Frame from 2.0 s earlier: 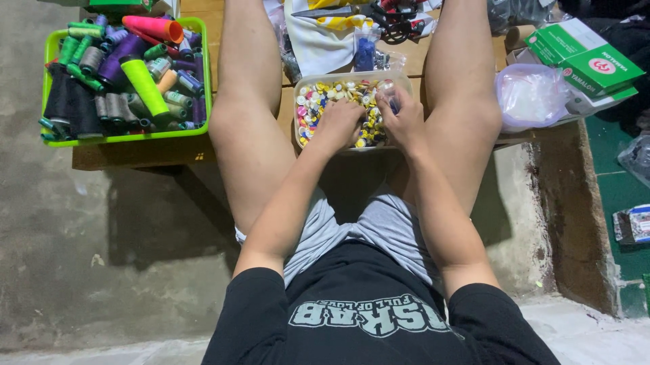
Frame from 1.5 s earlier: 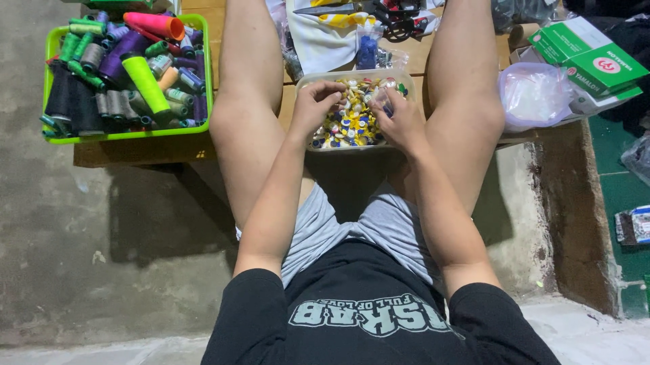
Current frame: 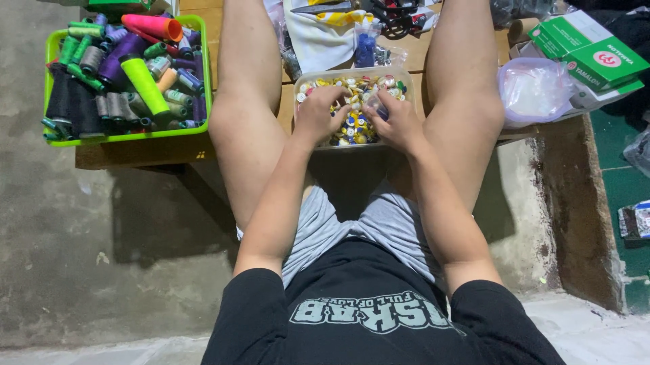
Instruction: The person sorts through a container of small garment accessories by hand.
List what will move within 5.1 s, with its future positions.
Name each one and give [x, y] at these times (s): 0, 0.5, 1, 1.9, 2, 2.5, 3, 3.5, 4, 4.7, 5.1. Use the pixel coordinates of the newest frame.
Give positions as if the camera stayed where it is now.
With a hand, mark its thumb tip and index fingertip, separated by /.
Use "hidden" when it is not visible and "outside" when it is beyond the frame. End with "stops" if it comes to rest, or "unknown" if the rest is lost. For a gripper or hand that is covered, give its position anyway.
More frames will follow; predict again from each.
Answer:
small clear plastic bag of blue buttons: [378, 106] [369, 127] [370, 123] [377, 106] [377, 105] [377, 106] [365, 109] [363, 115] [367, 115] [389, 96] [388, 95]
left hand: [350, 106]/[351, 94] [373, 121]/[377, 91] [384, 132]/[379, 96] [357, 100]/[359, 91] [353, 95]/[354, 86] [344, 89]/[346, 81] [352, 101]/[358, 93] [355, 106]/[361, 101] [363, 109]/[362, 106] [362, 137]/[359, 117] [351, 120]/[357, 111]
right hand: [368, 110]/[370, 106] [353, 135]/[358, 138] [354, 136]/[359, 135] [364, 108]/[361, 106] [364, 106]/[363, 104] [360, 112]/[363, 94] [354, 115]/[361, 109] [355, 121]/[360, 111] [359, 122]/[365, 111] [374, 90]/[374, 93] [372, 92]/[373, 97]

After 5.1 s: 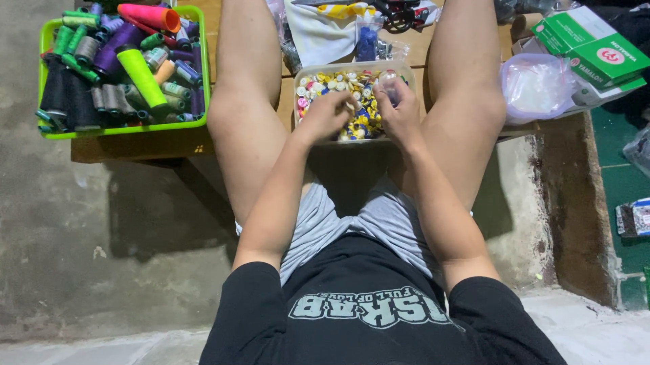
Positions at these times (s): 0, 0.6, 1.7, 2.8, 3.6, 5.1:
left hand: [352, 115]/[358, 106] [325, 98]/[338, 90] [347, 91]/[344, 86] [353, 94]/[359, 87] [346, 86]/[348, 82] [349, 100]/[344, 91]
right hand: [373, 87]/[374, 92] [374, 85]/[377, 95] [370, 89]/[371, 92] [367, 98]/[367, 96] [363, 99]/[370, 86] [377, 85]/[377, 96]

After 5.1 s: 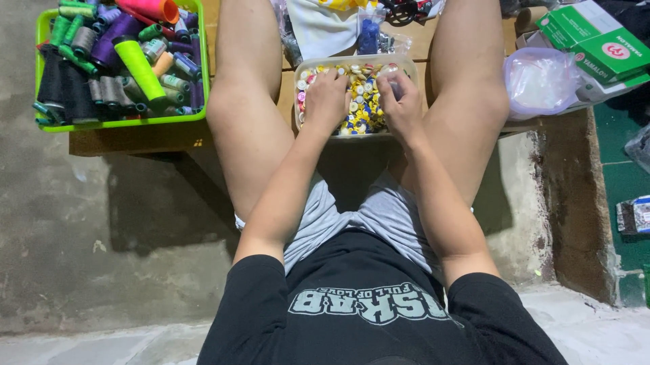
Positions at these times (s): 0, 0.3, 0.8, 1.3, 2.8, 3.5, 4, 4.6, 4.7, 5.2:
small clear plastic bag of blue buttons: [392, 85] [392, 86] [381, 92] [373, 93] [371, 98] [370, 96] [371, 96] [373, 96] [374, 96] [395, 85]
left hand: [350, 94]/[345, 84] [351, 93]/[347, 88] [352, 76]/[354, 65] [354, 84]/[359, 76] [361, 82]/[359, 82] [356, 83]/[362, 76] [356, 76]/[361, 72] [357, 76]/[362, 74] [354, 75]/[361, 74] [344, 90]/[347, 85]
right hand: [379, 77]/[379, 89] [377, 75]/[374, 82] [363, 88]/[365, 89] [359, 93]/[363, 90] [360, 105]/[361, 96] [360, 103]/[362, 94] [358, 98]/[361, 96] [362, 101]/[364, 98] [361, 97]/[361, 100] [377, 79]/[382, 84]

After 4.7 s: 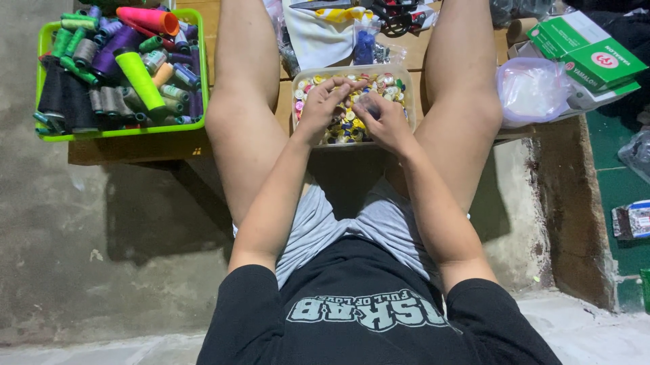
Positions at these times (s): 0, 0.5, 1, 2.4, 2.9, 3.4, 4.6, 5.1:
small clear plastic bag of blue buttons: [370, 105] [390, 95] [387, 92] [389, 92] [388, 91] [366, 106] [369, 112] [422, 88]
left hand: [350, 85]/[356, 84] [340, 99]/[343, 95] [352, 125]/[351, 122] [340, 103]/[339, 95] [339, 106]/[336, 101] [350, 95]/[346, 93] [367, 105]/[367, 103] [350, 92]/[352, 85]
right hand: [357, 106]/[357, 109] [373, 89]/[378, 93] [370, 90]/[374, 91] [379, 84]/[379, 93] [375, 85]/[374, 92] [353, 113]/[364, 108] [358, 122]/[360, 98] [408, 74]/[408, 82]

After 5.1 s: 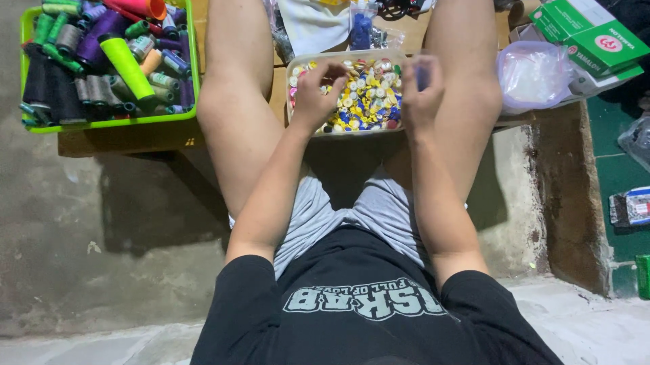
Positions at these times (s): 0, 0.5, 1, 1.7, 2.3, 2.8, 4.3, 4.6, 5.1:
small clear plastic bag of blue buttons: [420, 75] [413, 76] [424, 49] [394, 87] [378, 105] [406, 94] [395, 80] [388, 82] [379, 83]
left hand: [346, 79]/[348, 73] [379, 94]/[370, 95] [397, 124]/[405, 101] [384, 115]/[383, 100] [386, 103]/[386, 85] [351, 90]/[351, 83] [365, 90]/[365, 88] [368, 83]/[371, 73] [355, 62]/[356, 56]
right hand: [405, 61]/[406, 69] [399, 64]/[399, 70] [422, 44]/[420, 42] [401, 98]/[396, 77] [376, 100]/[373, 89] [408, 100]/[413, 104] [384, 75]/[388, 76] [372, 83]/[390, 61] [361, 81]/[374, 65]

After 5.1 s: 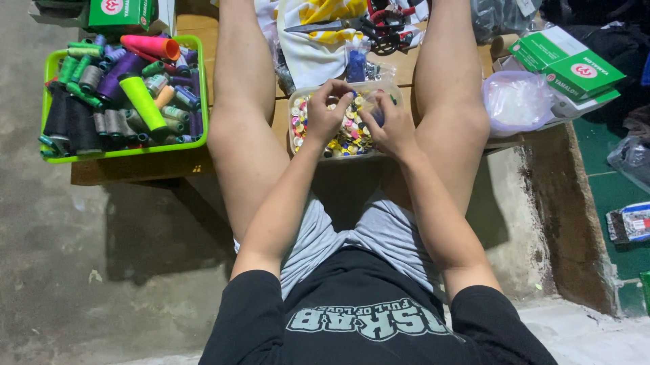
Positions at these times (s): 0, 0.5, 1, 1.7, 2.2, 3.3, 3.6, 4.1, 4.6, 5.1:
small clear plastic bag of blue buttons: [374, 112] [369, 116] [372, 114] [378, 115] [391, 105] [395, 106] [394, 106] [407, 120] [376, 134] [407, 126]
left hand: [352, 94]/[352, 89] [363, 104]/[366, 97] [367, 104]/[367, 102] [374, 118]/[372, 112] [368, 89]/[369, 86] [341, 113]/[350, 104] [374, 144]/[380, 129] [373, 135]/[371, 130] [374, 137]/[369, 123] [367, 123]/[370, 117]
right hand: [357, 111]/[369, 96] [360, 123]/[364, 103] [363, 119]/[369, 113] [372, 118]/[372, 108] [384, 101]/[386, 104] [382, 98]/[386, 102] [386, 100]/[388, 102] [403, 122]/[412, 121] [364, 140]/[372, 120] [397, 116]/[386, 102]

